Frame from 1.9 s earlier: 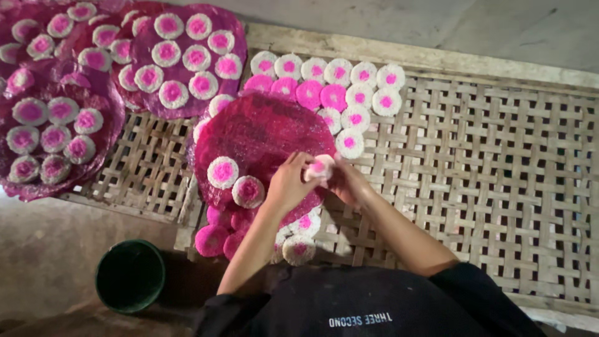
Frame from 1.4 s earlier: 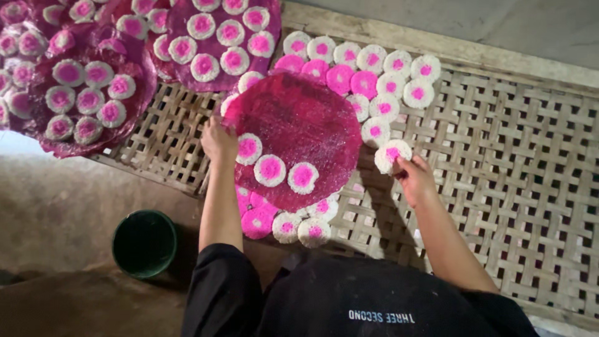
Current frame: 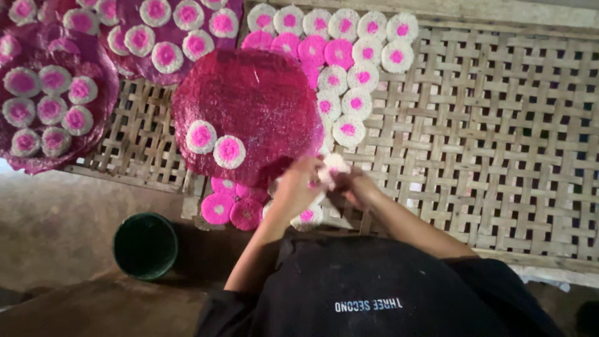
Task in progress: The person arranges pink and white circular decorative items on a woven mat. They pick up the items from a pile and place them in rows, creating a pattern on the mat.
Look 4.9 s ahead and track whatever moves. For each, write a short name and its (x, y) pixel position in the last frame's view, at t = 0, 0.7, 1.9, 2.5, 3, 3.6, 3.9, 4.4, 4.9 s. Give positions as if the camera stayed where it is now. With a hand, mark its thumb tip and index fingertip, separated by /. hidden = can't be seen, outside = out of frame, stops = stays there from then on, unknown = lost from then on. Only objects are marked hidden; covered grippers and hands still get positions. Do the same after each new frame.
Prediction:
dark red round plastic sheet: (248, 114) (248, 114) (248, 114) (248, 114) (249, 113) (443, 95) (584, 174) stops
white cracker with pink center: (332, 170) (345, 158) (345, 151) stops
white cracker with pink center: (229, 152) (241, 159) hidden (337, 178) stops
white cracker with pink center: (201, 137) (201, 137) (298, 165) (325, 211) (334, 213) (332, 207) stops
white cracker with pink center: hidden hidden hidden hidden hidden (290, 117) (290, 117) (318, 119) (381, 80)
left hand: (326, 183)/(319, 164) (251, 154)/(242, 151) (302, 174)/(297, 163) (287, 176)/(278, 162) (325, 229)/(325, 221) (289, 155)/(287, 147) (280, 114)/(271, 96) (317, 132)/(315, 117) (278, 92)/(271, 69)
right hand: (337, 172)/(330, 165) (343, 162)/(348, 144) (337, 165)/(321, 171) (333, 207)/(332, 189) (318, 111)/(328, 101) (500, 105)/(514, 88) unknown

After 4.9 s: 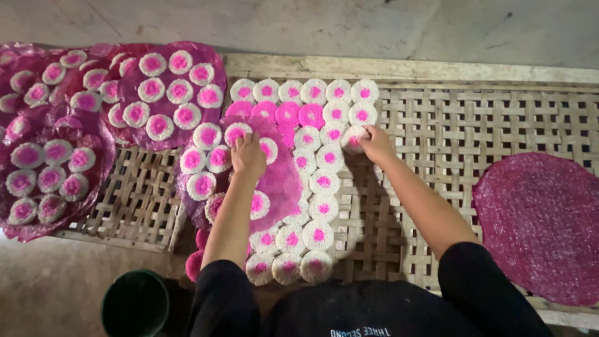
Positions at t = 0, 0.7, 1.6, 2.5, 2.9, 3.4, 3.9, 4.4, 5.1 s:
white cracker with pink center: (267, 150) (333, 169) (358, 156) stops
white cracker with pink center: (238, 135) (238, 135) (318, 165) (358, 186) (353, 179) stops
white cracker with pink center: (243, 177) (243, 177) (243, 177) (274, 180) (346, 217) (350, 211) (345, 207) stops
white cracker with pink center: (256, 204) (256, 204) (256, 204) (256, 204) (259, 203) (269, 208) (358, 226) (341, 234) (339, 238)
white cracker with pink center: (217, 207) (217, 207) (217, 207) (217, 207) (217, 207) (217, 207) (223, 195) (221, 195) (337, 251)
left hand: (262, 153)/(255, 133) (303, 160)/(300, 144) (317, 171)/(308, 158) (275, 189)/(270, 180) (293, 209)/(283, 194) (267, 209)/(260, 204) (239, 200)/(228, 191) (224, 202)/(209, 197) (318, 243)/(307, 229)
right hand: (360, 139)/(361, 130) (346, 163)/(340, 162) (358, 167)/(351, 169) (348, 188)/(347, 180) (352, 216)/(347, 210) (355, 207)/(359, 193) (359, 221)/(355, 211) (344, 228)/(347, 212) (343, 247)/(337, 239)

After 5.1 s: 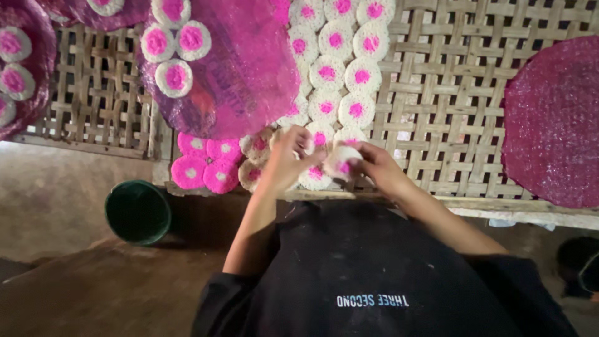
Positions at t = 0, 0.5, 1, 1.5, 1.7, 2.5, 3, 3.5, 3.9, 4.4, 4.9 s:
translucent pink round plastic sheet: (221, 62) (221, 62) (220, 64) (220, 78) (279, 102) (293, 111) stops
white cracker with pink center: (343, 165) (340, 176) (348, 181) stops
white cracker with pink center: (171, 8) (171, 8) (171, 8) (181, 24) (245, 43) (337, 29) outside outside stops
white cracker with pink center: (192, 40) (192, 40) (192, 40) (200, 55) (264, 84) (268, 84) (271, 80) (340, 58) outside outside outside
white cracker with pink center: (157, 42) (157, 42) (157, 42) (162, 59) (211, 72) (228, 75) (228, 75) (228, 75) (230, 82) (250, 64) outside
white cracker with pink center: (174, 78) (174, 78) (174, 78) (183, 95) (241, 117) (248, 116) (248, 116) (248, 116) (248, 116) (248, 116) (238, 113)
left hand: (323, 156)/(309, 142) (281, 115)/(272, 97) (290, 99)/(271, 79) (276, 96)/(281, 79) (340, 141)/(347, 118) (331, 53)/(317, 33) (261, 87)/(254, 71) (339, 73)/(332, 56) (227, 94)/(204, 85) (248, 67)/(231, 54) (280, 86)/(262, 66)
right hand: (350, 160)/(343, 153) (345, 175)/(342, 157) (362, 166)/(365, 150) (389, 144)/(391, 133) (405, 110)/(405, 101) (346, 27)/(337, 26) outside (343, 45)/(324, 54) outside outside outside

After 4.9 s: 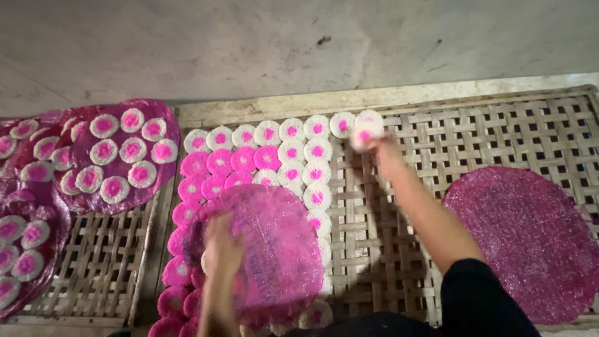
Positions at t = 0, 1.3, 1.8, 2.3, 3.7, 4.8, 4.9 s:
dark red round plastic sheet: (524, 243) (524, 243) (524, 243) (524, 243) outside hidden hidden
translucent pink round plastic sheet: (257, 253) (257, 250) (257, 251) (343, 187) outside hidden hidden
white cracker with pink center: (365, 136) (390, 119) (390, 119) (390, 119) (390, 119) (390, 119) hidden
white cracker with pink center: (211, 259) (345, 145) (346, 145) hidden (357, 155) stops
left hand: (246, 232)/(231, 217) (328, 244)/(315, 218) (307, 240)/(302, 219) (312, 257)/(298, 241) (375, 259)/(371, 238) outside outside
right hand: (367, 142)/(372, 137) (348, 144)/(350, 134) (342, 153)/(351, 138) (397, 183)/(392, 175) outside outside outside

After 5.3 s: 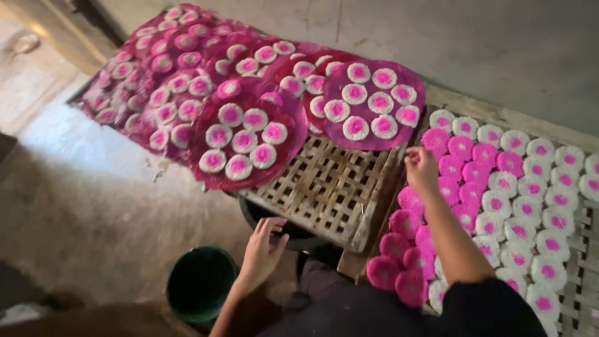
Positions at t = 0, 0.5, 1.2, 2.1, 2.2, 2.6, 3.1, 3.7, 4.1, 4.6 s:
purple-pink round plastic sheet with crackers: (373, 105) (367, 90) (349, 79) (352, 82) (342, 76) (245, 116) (259, 128) (258, 113) (272, 123) (260, 117)
dark red round plastic sheet with crackers: (243, 139) (243, 139) (243, 139) (243, 139) (243, 139) (243, 139) (243, 139) (253, 121) (268, 130) (257, 118)
white cracker with pink center: (403, 95) (398, 79) (374, 68) (368, 67) (358, 56) (268, 95) (283, 114) (284, 102) (302, 118) (293, 106)
white cracker with pink center: (384, 78) (378, 61) (355, 48) (346, 54) (333, 45) (240, 80) (255, 98) (257, 79) (281, 91) (274, 80)
white cracker with pink center: (358, 72) (353, 57) (331, 51) (328, 54) (314, 49) (220, 92) (237, 104) (245, 81) (267, 89) (256, 80)
white cracker with pink center: (354, 94) (350, 82) (328, 74) (332, 73) (319, 68) (225, 115) (239, 130) (242, 105) (257, 112) (248, 105)
left hand: (285, 237)/(282, 222) (312, 116)/(311, 109) (304, 78)/(299, 75) (315, 75)/(311, 69) (302, 71)/(298, 66) (203, 123)/(205, 121) (216, 143)/(209, 140) (217, 105)/(212, 102) (232, 106)/(229, 95) (220, 94)/(224, 88)
right hand: (406, 158)/(409, 152) (408, 97)/(419, 83) (394, 76)/(399, 73) (385, 71)/(389, 69) (379, 58)/(382, 57) (294, 103)/(298, 103) (303, 122)/(313, 121) (306, 117)/(314, 121) (316, 132)/(324, 133) (303, 120)/(311, 122)

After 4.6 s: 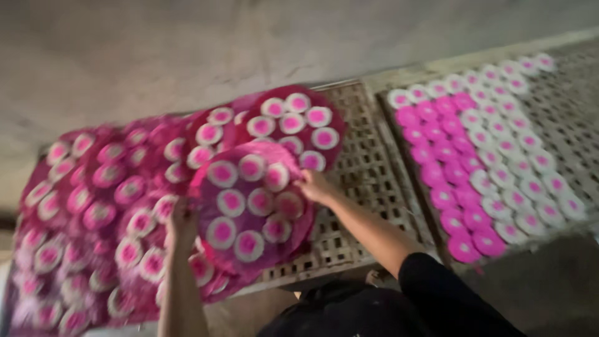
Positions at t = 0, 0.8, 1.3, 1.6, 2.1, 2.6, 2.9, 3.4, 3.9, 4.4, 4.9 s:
purple-pink round plastic sheet with crackers: (251, 206) (510, 188) (496, 190) stops
dark red round plastic sheet with crackers: (251, 210) (519, 196) (507, 193) hidden hidden hidden hidden hidden hidden hidden hidden
white cracker with pink center: (276, 176) (547, 162) (528, 168) (539, 180) (517, 125) (526, 88) (547, 83) stops
white cracker with pink center: (251, 168) (558, 146) (576, 146) (576, 146) (541, 139) (571, 128) outside (574, 77) outside stops
white cracker with pink center: (222, 173) (483, 138) (478, 145) (478, 145) (478, 145) (478, 145) (478, 145) (470, 143) (533, 117) (511, 115) (552, 98)
white cracker with pink center: (230, 202) (485, 173) (492, 166) (492, 166) (492, 166) (492, 166) (492, 166) (492, 166) (492, 166) (476, 171) (548, 138)
left hand: (195, 210)/(195, 202) (447, 159)/(443, 150) (451, 161)/(441, 150) (502, 167)/(496, 154) (488, 157)/(473, 148) (515, 150)/(501, 148) (546, 123)/(533, 120) (467, 151)/(451, 142) (530, 127)/(517, 116) (467, 174)/(451, 168) (565, 144)/(546, 141)
right hand: (294, 182)/(299, 178) (588, 177)/(578, 165) (573, 171)/(580, 158) (563, 191)/(555, 176) (533, 121)/(526, 118) (535, 88)/(533, 82) (549, 92)/(543, 88) (550, 85)/(545, 77) (542, 110)/(523, 120) (507, 116)/(508, 112) (548, 131)/(526, 146)

